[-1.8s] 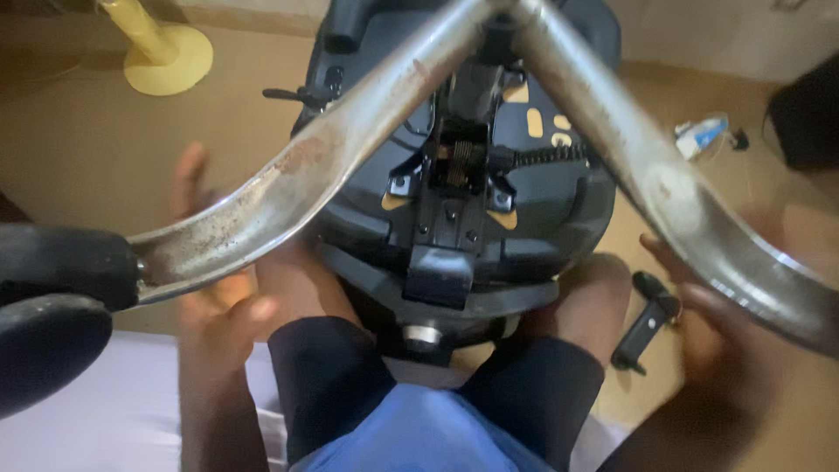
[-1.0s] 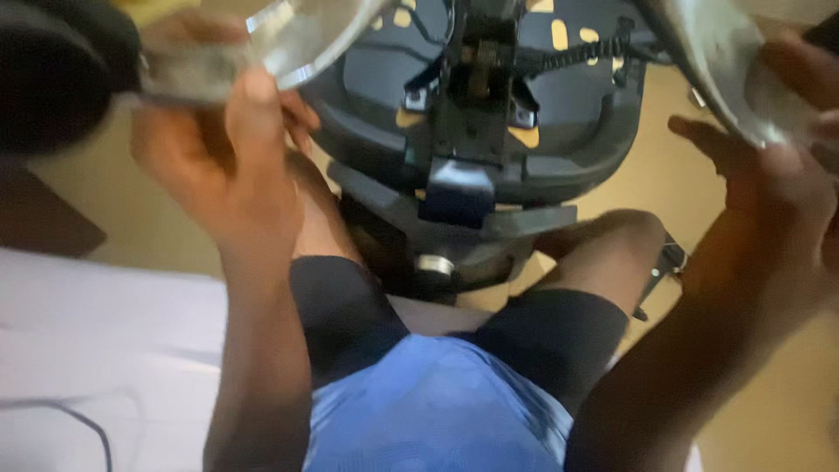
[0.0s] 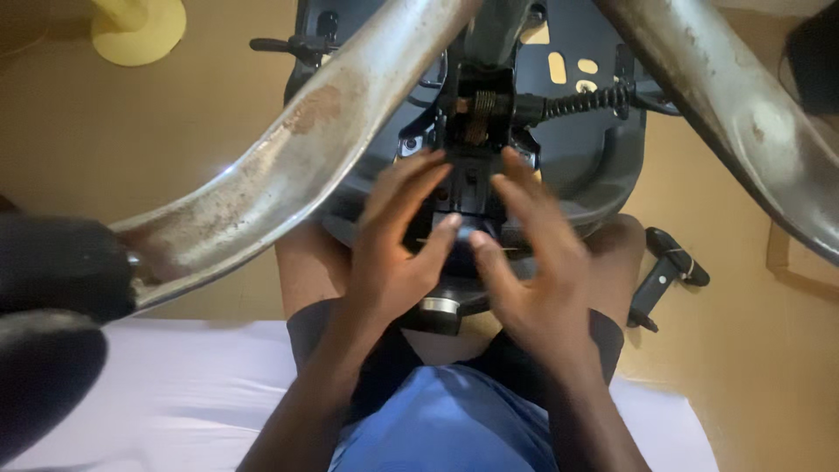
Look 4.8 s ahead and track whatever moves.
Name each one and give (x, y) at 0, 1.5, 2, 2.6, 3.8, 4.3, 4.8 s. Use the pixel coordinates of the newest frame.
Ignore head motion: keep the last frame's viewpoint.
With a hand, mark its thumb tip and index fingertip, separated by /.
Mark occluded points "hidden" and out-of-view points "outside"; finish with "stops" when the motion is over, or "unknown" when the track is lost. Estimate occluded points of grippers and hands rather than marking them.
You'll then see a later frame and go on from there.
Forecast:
silver hex key: hidden hidden hidden hidden hidden (606, 279) (562, 293)
left hand: (451, 221)/(442, 173) (680, 264)/(683, 249) (617, 276)/(613, 268) (614, 280)/(604, 276) (674, 284)/(664, 285) (599, 283)/(600, 279) (563, 279)/(561, 282)
right hand: (483, 240)/(500, 187) (685, 290)/(687, 286) (622, 275)/(619, 273) (609, 270)/(606, 280) (696, 278)/(674, 288) (610, 301)/(595, 318) (567, 293)/(549, 317)

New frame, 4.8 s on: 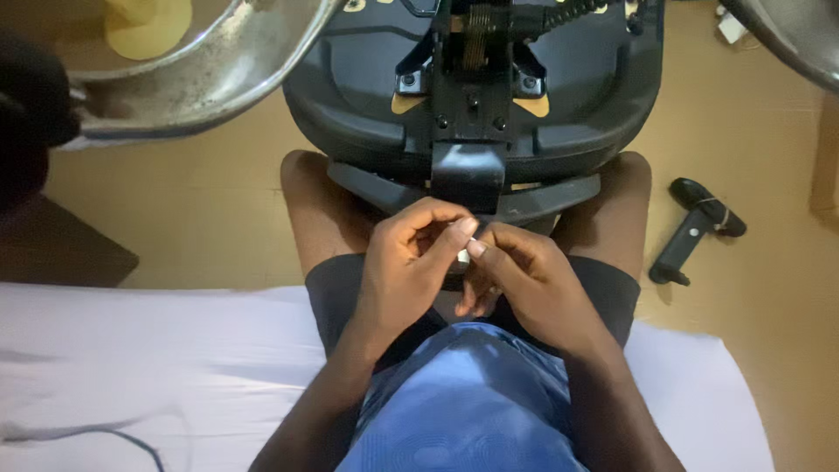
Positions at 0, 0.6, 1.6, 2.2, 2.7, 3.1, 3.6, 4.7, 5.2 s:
silver hex key: (471, 243) (467, 217) (495, 145) (538, 123) (491, 143) (469, 129) (468, 129) (482, 137) (479, 133)
left hand: (464, 226)/(470, 231) (435, 218)/(439, 229) (381, 137)/(384, 122) (400, 140)/(398, 119) (453, 136)/(452, 110) (453, 136)/(460, 109) (451, 128)/(456, 115) (443, 142)/(449, 126) (440, 138)/(446, 124)
right hand: (476, 242)/(464, 269) (498, 210)/(481, 233) (523, 143)/(523, 146) (542, 143)/(519, 98) (484, 156)/(491, 127) (489, 158)/(483, 108) (479, 147)/(486, 131) (491, 154)/(489, 143) (487, 150)/(479, 127)

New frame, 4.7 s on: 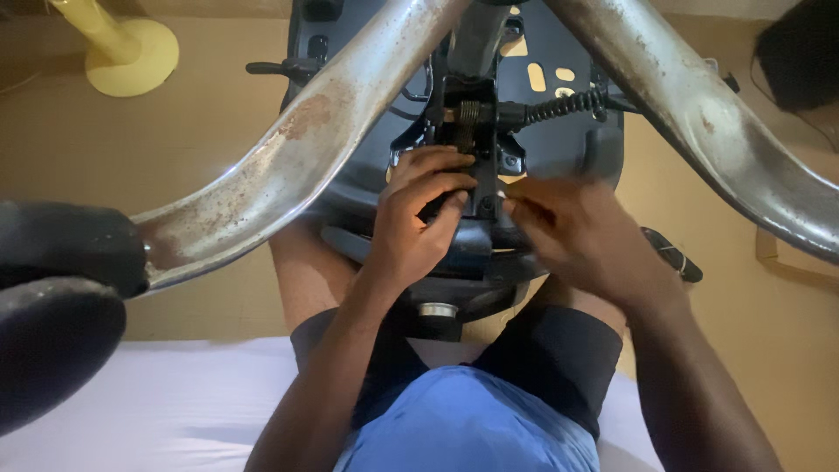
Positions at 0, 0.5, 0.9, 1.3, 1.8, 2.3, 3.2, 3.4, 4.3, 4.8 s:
silver hex key: (502, 195) (497, 191) (493, 188) (490, 190) (507, 220) (515, 220) (519, 209) (513, 188) (506, 198) (508, 213)
left hand: (463, 198)/(470, 184) (460, 194)/(467, 182) (458, 193)/(467, 180) (480, 200)/(488, 179) (496, 219)/(491, 203) (499, 212)/(495, 198) (505, 205)/(497, 187) (500, 201)/(499, 188) (488, 201)/(493, 188) (488, 203)/(495, 195)
right hand: (512, 212)/(507, 200) (505, 206)/(495, 184) (505, 198)/(492, 191) (495, 197)/(483, 186) (520, 215)/(504, 209) (528, 225)/(504, 217) (534, 204)/(517, 206) (538, 183)/(529, 187) (535, 201)/(529, 203) (526, 231)/(527, 230)

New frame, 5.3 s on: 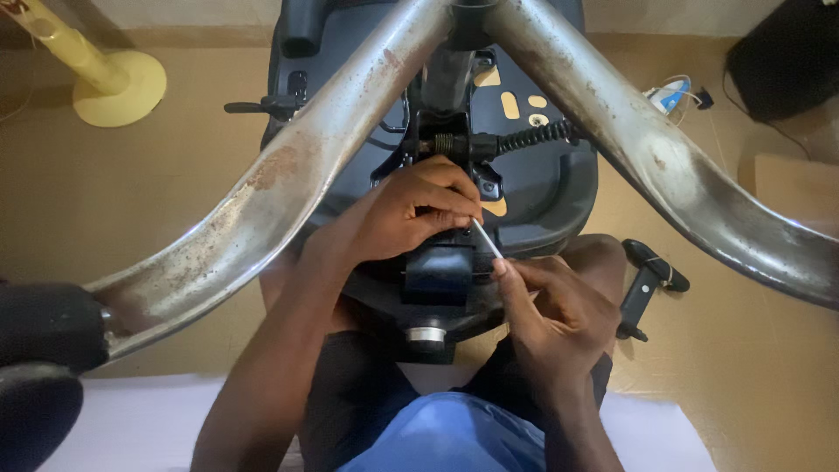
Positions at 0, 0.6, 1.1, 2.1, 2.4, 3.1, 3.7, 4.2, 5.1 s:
silver hex key: (486, 240) (493, 240) (493, 203) (496, 213) (493, 220) (512, 196) (491, 225) (487, 228) (503, 184)
left hand: (469, 226)/(487, 214) (476, 221)/(487, 212) (477, 229)/(471, 215) (418, 194)/(425, 171) (435, 212)/(446, 192) (432, 211)/(444, 195) (432, 208)/(443, 192) (431, 213)/(443, 198) (426, 218)/(437, 206)
right hand: (503, 266)/(507, 262) (513, 264)/(515, 266) (518, 183)/(511, 180) (500, 227)/(507, 215) (496, 239)/(501, 235) (522, 216)/(516, 210) (490, 237)/(489, 230) (497, 250)/(496, 235) (516, 186)/(504, 182)

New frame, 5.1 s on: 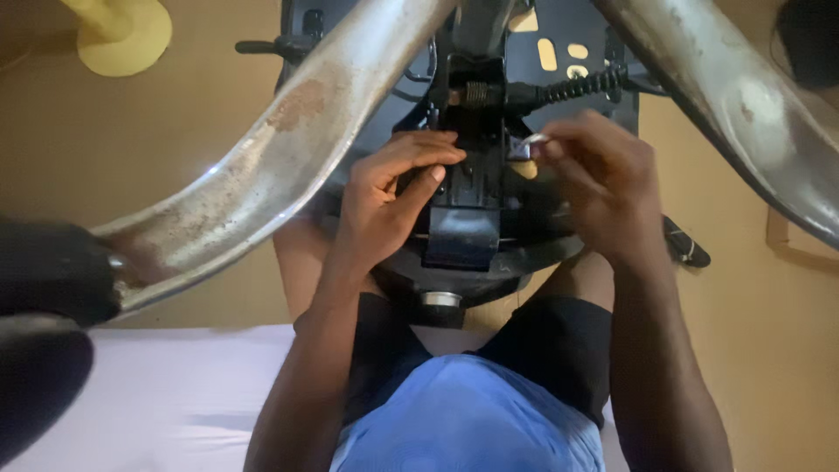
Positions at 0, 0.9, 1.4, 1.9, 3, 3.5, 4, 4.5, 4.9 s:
silver hex key: (534, 140) (550, 179) (513, 193) (506, 189) (525, 217) (517, 212) (514, 163) (532, 211) (520, 212)
left hand: (443, 173)/(456, 160) (445, 172)/(459, 158) (444, 171)/(458, 157) (417, 153)/(427, 112) (381, 139)/(377, 88) (376, 143)/(369, 90) (374, 140)/(375, 88) (370, 135)/(376, 84) (373, 137)/(370, 83)
right hand: (548, 143)/(535, 138) (546, 190)/(542, 190) (512, 198)/(510, 200) (503, 201)/(501, 195) (519, 198)/(516, 193) (512, 190)/(508, 194) (521, 158)/(517, 148) (531, 192)/(524, 184) (514, 189)/(515, 185)

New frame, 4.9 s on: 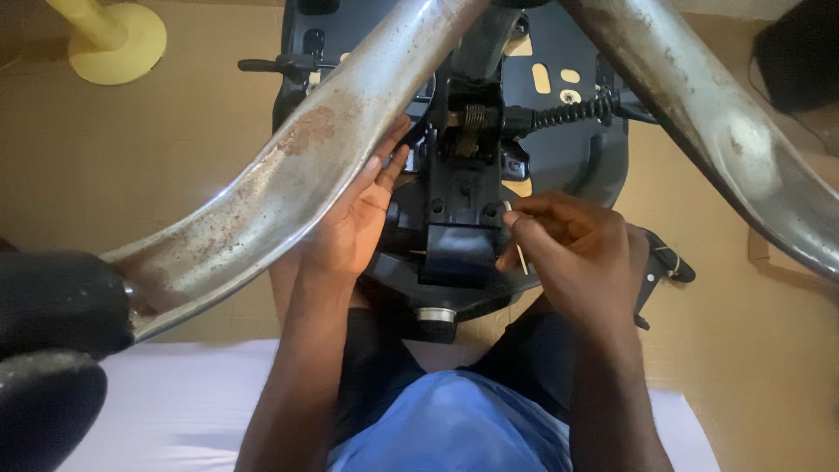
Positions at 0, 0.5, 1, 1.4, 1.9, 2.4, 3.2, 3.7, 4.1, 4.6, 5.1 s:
silver hex key: (516, 237) (507, 210) (504, 199) (533, 122) (449, 279) (444, 257) (457, 223) (443, 224) (447, 224) (456, 228) (459, 230)
left hand: (375, 162)/(372, 110) (375, 164)/(368, 108) (371, 161)/(373, 108) (368, 164)/(376, 114) (430, 283)/(431, 258) (426, 239)/(439, 219) (441, 212)/(441, 193) (441, 210)/(443, 193) (440, 213)/(439, 192) (445, 212)/(443, 192) (399, 177)/(416, 162)
right hand: (511, 216)/(511, 211) (508, 218)/(511, 219) (517, 194)/(507, 188) (550, 131)/(546, 132) (467, 292)/(460, 282) (462, 288)/(444, 286) (467, 252)/(453, 255) (441, 255)/(441, 221) (452, 258)/(454, 225) (454, 253)/(460, 238) (464, 255)/(499, 259)

